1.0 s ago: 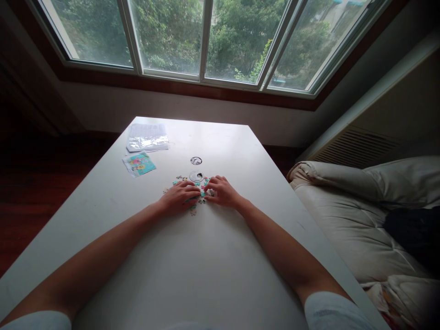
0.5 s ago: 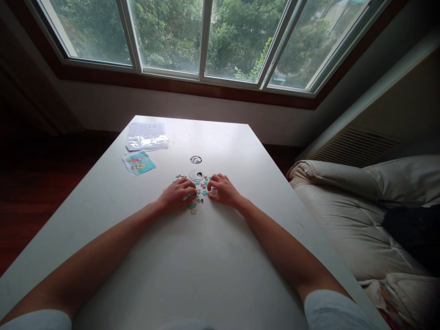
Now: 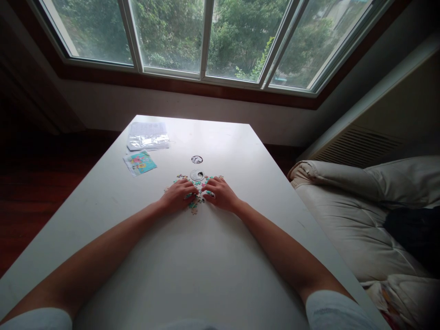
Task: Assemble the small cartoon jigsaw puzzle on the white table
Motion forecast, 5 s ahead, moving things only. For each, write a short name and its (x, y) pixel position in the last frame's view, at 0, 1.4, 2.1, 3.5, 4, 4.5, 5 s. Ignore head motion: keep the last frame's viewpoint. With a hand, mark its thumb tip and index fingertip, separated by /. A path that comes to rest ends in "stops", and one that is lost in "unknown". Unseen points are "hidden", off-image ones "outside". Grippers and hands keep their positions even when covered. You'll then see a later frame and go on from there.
left hand: (195, 195)/(197, 195) (185, 193)/(185, 193) (185, 194)/(188, 195) (184, 187)/(185, 190) (187, 193)/(187, 195) (185, 197)/(185, 199) (182, 198)/(185, 199)
right hand: (204, 195)/(202, 192) (215, 191)/(215, 191) (206, 196)/(205, 195) (200, 204)/(200, 203) (195, 208)/(193, 204) (194, 207)/(194, 203) (194, 207)/(197, 204)

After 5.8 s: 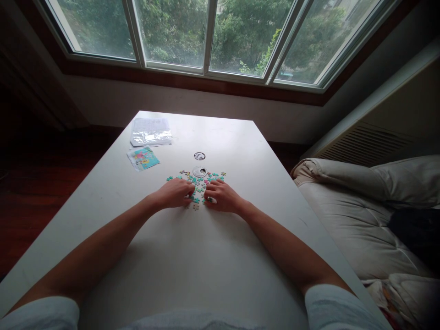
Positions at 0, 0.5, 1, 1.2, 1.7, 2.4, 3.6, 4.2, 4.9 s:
left hand: (190, 199)/(188, 198) (190, 200)/(189, 198) (190, 200)/(191, 198) (193, 199)/(193, 198) (195, 194)/(193, 195) (176, 173)/(176, 174) (179, 175)/(178, 175) (177, 174)/(178, 175) (183, 177)/(186, 174)
right hand: (206, 202)/(208, 201) (205, 198)/(206, 195) (207, 192)/(210, 192) (207, 190)/(209, 191) (211, 187)/(211, 189) (199, 200)/(198, 199) (230, 177)/(227, 177) (224, 177)/(217, 173) (216, 182)/(212, 175)

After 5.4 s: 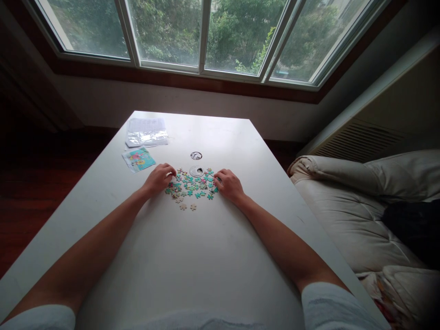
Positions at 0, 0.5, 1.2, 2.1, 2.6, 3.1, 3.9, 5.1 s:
left hand: (171, 176)/(176, 177) (174, 183)/(171, 182) (181, 177)/(184, 170) (175, 179)/(174, 178) (172, 179)/(173, 180) (170, 178)/(171, 179) (176, 183)/(172, 182) (168, 183)/(170, 182)

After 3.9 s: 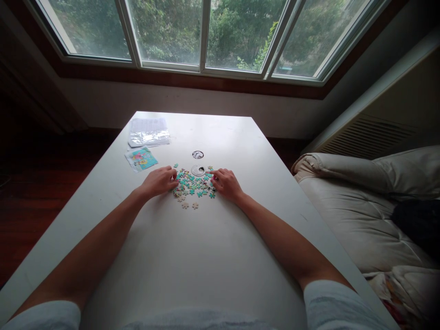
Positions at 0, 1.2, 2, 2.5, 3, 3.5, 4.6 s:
left hand: (177, 182)/(174, 181) (170, 182)/(172, 181) (178, 190)/(179, 189) (181, 189)/(180, 189) (182, 189)/(181, 190) (179, 189)/(177, 191) (182, 188)/(184, 188)
right hand: (212, 180)/(209, 174) (212, 181)/(209, 177) (210, 181)/(208, 179) (194, 209)/(198, 205) (190, 209)/(192, 206) (192, 205)/(196, 207) (195, 200)/(196, 199)

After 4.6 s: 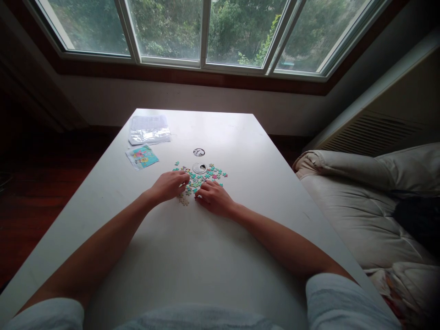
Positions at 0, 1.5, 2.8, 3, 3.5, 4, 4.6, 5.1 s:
left hand: (184, 186)/(186, 186) (180, 196)/(179, 194) (184, 201)/(178, 200) (186, 202)/(182, 201) (185, 201)/(180, 201) (182, 190)/(182, 191) (182, 189)/(183, 190) (187, 180)/(188, 172)
right hand: (197, 198)/(198, 197) (193, 213)/(186, 210) (196, 203)/(194, 204) (202, 192)/(200, 194) (215, 175)/(212, 177) (213, 176)/(211, 179) (217, 173)/(214, 175) (206, 184)/(203, 182)

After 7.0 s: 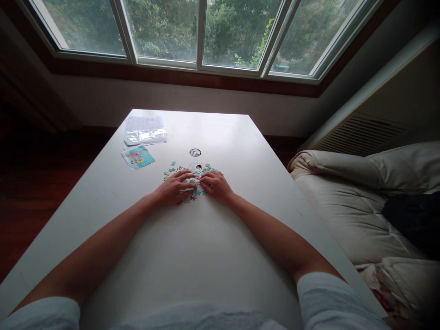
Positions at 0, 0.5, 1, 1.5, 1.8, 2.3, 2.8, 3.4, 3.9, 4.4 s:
left hand: (191, 192)/(197, 190) (189, 186)/(194, 180) (182, 178)/(181, 166) (190, 186)/(186, 170) (193, 188)/(187, 171) (192, 188)/(189, 170) (193, 185)/(189, 168) (184, 176)/(183, 167) (184, 179)/(185, 171) (181, 178)/(183, 176)
right hand: (201, 184)/(200, 185) (214, 175)/(210, 175) (208, 178)/(205, 169) (203, 183)/(203, 171) (200, 189)/(200, 173) (197, 193)/(199, 175) (196, 193)/(199, 176) (196, 188)/(198, 172) (200, 182)/(200, 172) (200, 183)/(200, 173)

